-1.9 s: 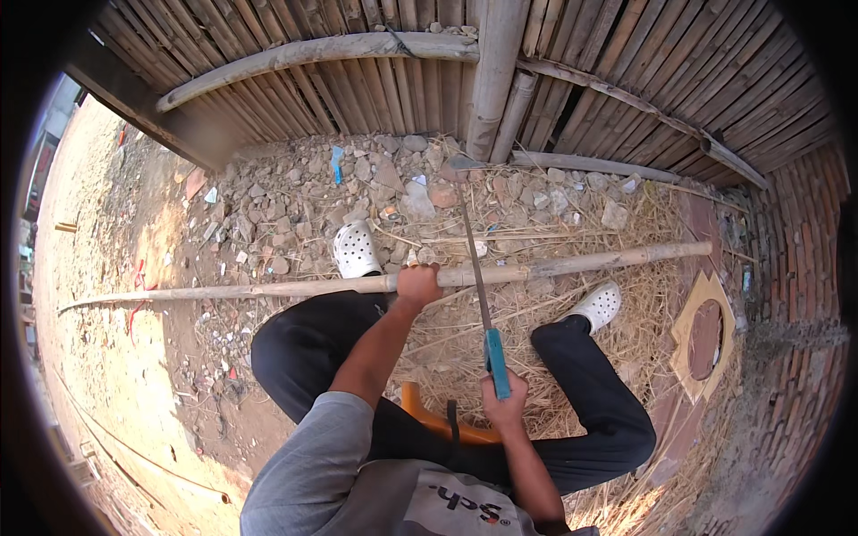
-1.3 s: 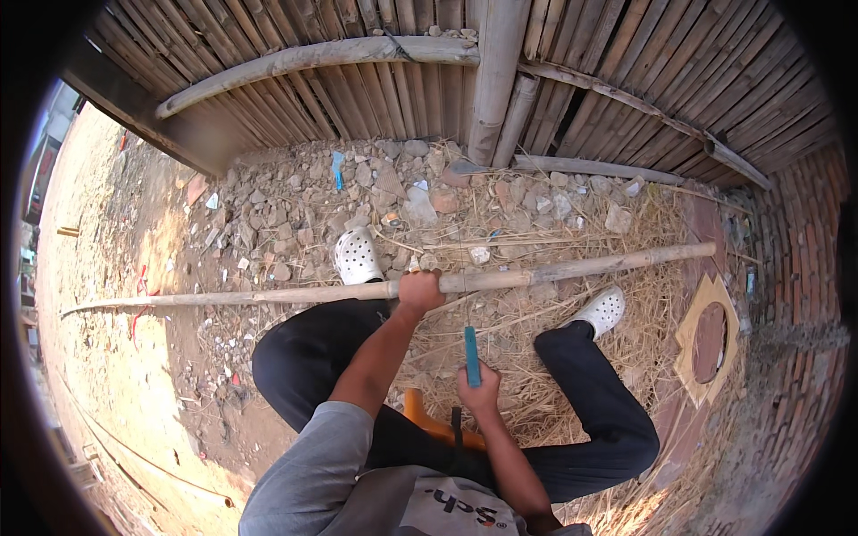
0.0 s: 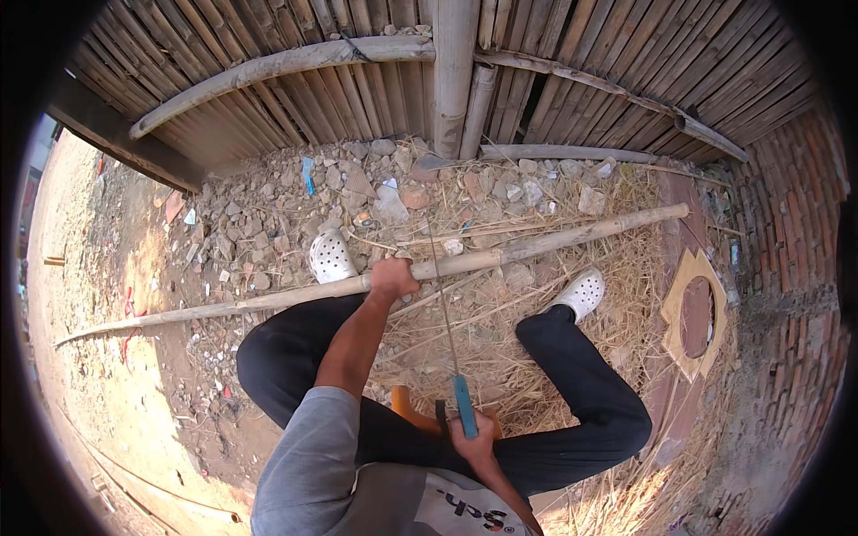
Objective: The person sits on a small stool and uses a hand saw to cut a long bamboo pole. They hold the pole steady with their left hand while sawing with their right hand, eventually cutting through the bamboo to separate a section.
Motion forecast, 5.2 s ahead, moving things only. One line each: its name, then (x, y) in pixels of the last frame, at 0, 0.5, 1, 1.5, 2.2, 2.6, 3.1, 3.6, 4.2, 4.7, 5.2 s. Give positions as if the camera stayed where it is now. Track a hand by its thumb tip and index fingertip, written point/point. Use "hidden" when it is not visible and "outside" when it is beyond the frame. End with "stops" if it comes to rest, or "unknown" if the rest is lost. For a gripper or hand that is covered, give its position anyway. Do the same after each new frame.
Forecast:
hand saw with teal handle: (450, 343) (457, 354) (455, 336) (455, 338) (455, 323) (457, 326) (448, 332) (450, 345) (463, 357) (453, 326) (453, 315)
right hand: (452, 419)/(454, 420) (462, 427)/(462, 431) (462, 412)/(464, 420) (463, 406)/(466, 416) (455, 373)/(458, 382) (457, 382)/(456, 387) (444, 400)/(447, 408) (446, 419)/(449, 425) (470, 432)/(474, 439) (454, 393)/(457, 394) (453, 375)/(456, 383)

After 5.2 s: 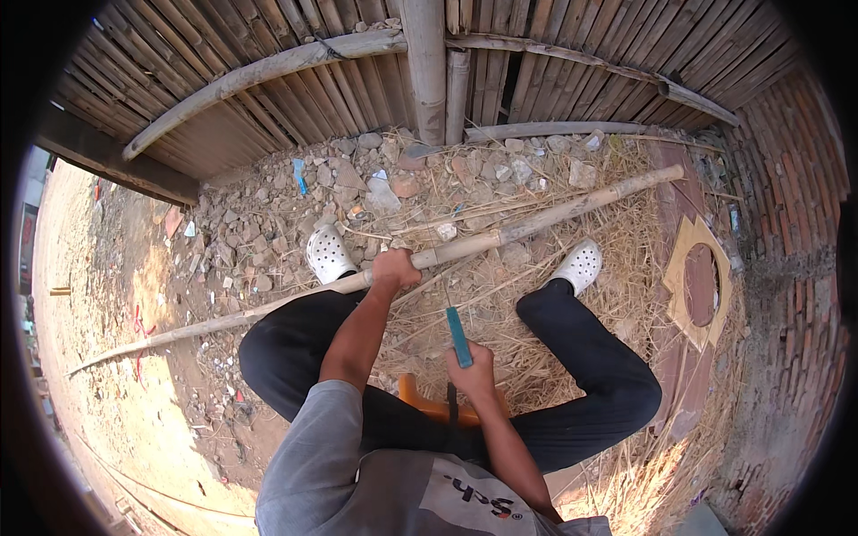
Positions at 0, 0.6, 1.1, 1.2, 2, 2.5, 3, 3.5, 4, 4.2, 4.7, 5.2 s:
hand saw with teal handle: (448, 297) (461, 339) (453, 334) (447, 300) (450, 318) (443, 300) (450, 321) (453, 331) (454, 327) (452, 315) (447, 303) (444, 287)
right hand: (453, 357)/(456, 366) (468, 403)/(471, 408) (457, 407)/(461, 410) (448, 357)/(453, 365) (449, 380)/(453, 384) (447, 357)/(450, 364) (453, 386)/(459, 393) (456, 402)/(460, 405) (459, 396)/(464, 403) (455, 376)/(460, 387) (447, 354)/(452, 363) (443, 335)/(447, 345)

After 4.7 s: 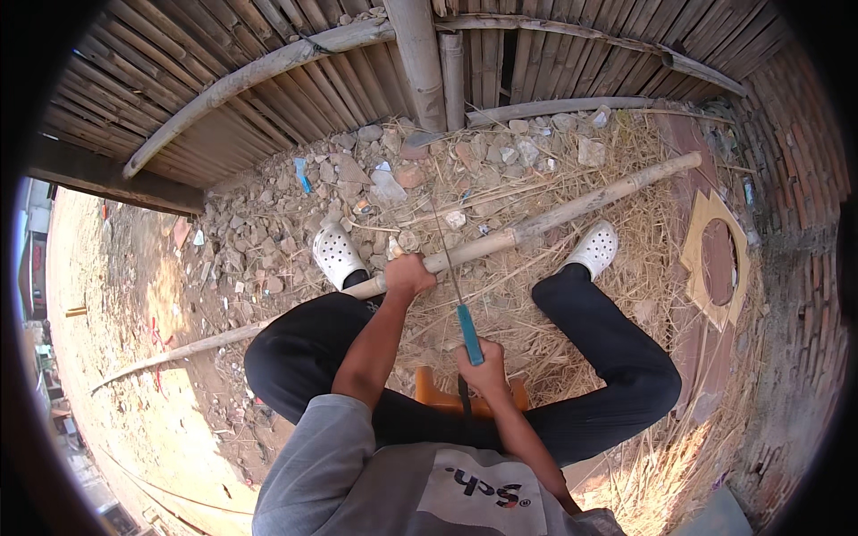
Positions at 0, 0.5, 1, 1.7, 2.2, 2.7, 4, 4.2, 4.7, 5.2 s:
hand saw with teal handle: (459, 293) (454, 277) (459, 301) (469, 331) (478, 341) (458, 282) (459, 265) (445, 268) (521, 278) (478, 310)
right hand: (462, 345)/(467, 355) (457, 327)/(462, 337) (459, 372)/(463, 378) (473, 400)/(479, 401) (484, 409)/(493, 416) (461, 338)/(465, 345) (459, 268)/(465, 277) (437, 289)/(449, 300) (520, 361)/(526, 371) (491, 384)/(495, 384)

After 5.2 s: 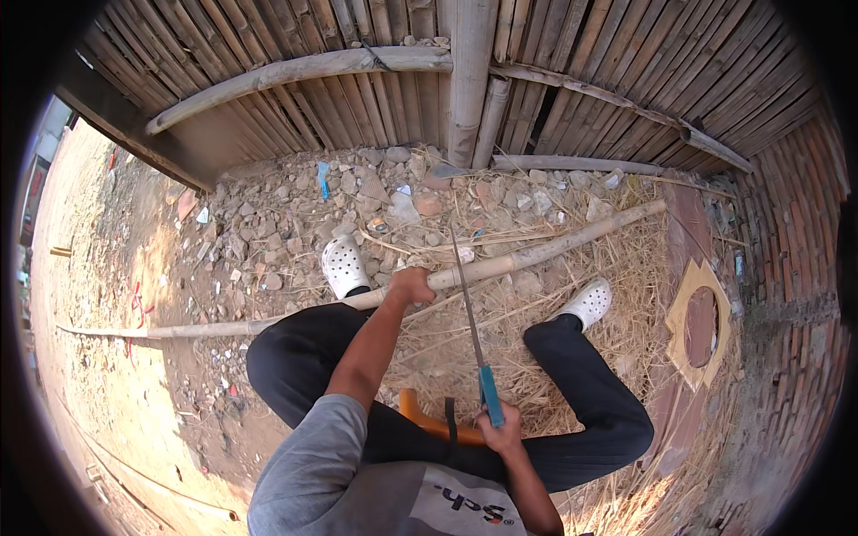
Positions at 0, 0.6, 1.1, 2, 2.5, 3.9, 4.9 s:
hand saw with teal handle: (476, 342) (479, 369) (469, 353) (456, 336) (455, 307) (462, 327) (473, 343)
left hand: (429, 296)/(427, 281) (429, 296)/(427, 282) (427, 301)/(424, 290) (418, 302)/(416, 299) (419, 307)/(415, 296) (428, 301)/(426, 289) (429, 295)/(428, 283)
right hand: (478, 412)/(482, 413) (485, 435)/(487, 438) (473, 417)/(477, 421) (458, 395)/(461, 400) (454, 362)/(457, 367) (460, 377)/(464, 382) (466, 397)/(468, 400)

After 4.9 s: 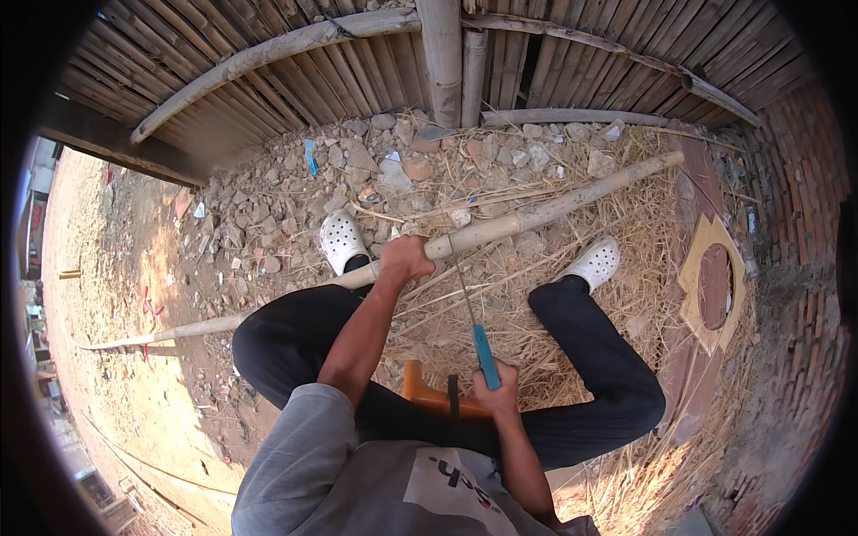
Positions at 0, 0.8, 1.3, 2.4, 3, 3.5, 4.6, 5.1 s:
hand saw with teal handle: (472, 311) (456, 308) (456, 298) (475, 342) (468, 320) (468, 318) (464, 277) (470, 281)
right hand: (466, 369)/(470, 372) (463, 363)/(468, 370) (459, 353)/(464, 362) (478, 398)/(481, 403) (471, 379)/(476, 387) (469, 372)/(474, 381) (463, 325)/(468, 335) (471, 354)/(475, 358)

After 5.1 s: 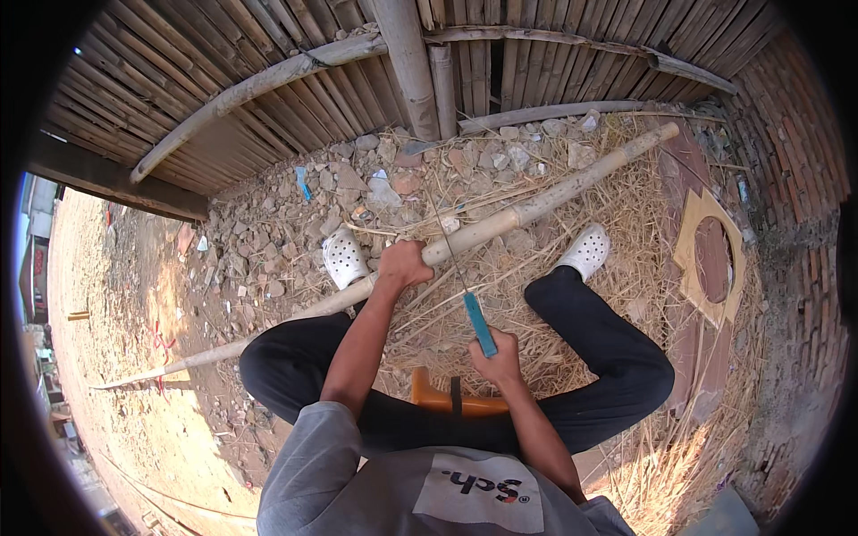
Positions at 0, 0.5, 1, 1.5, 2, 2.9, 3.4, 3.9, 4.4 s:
long bamboo pole: (379, 279) (379, 281) (375, 276) (379, 278) (381, 273) (383, 282) (373, 277) (387, 286) (376, 253)
hand saw with teal handle: (463, 281) (461, 281) (468, 310) (480, 334) (469, 299) (477, 291) (468, 297) (484, 327) (487, 313)
left hand: (426, 269)/(423, 256) (421, 271)/(419, 256) (419, 261)/(417, 248) (423, 269)/(421, 256) (423, 263)/(421, 249) (427, 269)/(425, 255) (422, 267)/(419, 253) (432, 274)/(428, 260) (420, 247)/(418, 232)
right hand: (471, 351)/(476, 356) (467, 345)/(472, 353) (476, 373)/(483, 380) (482, 387)/(486, 390) (476, 369)/(480, 372) (483, 361)/(486, 364) (477, 358)/(479, 362) (487, 385)/(489, 390) (502, 385)/(502, 387)

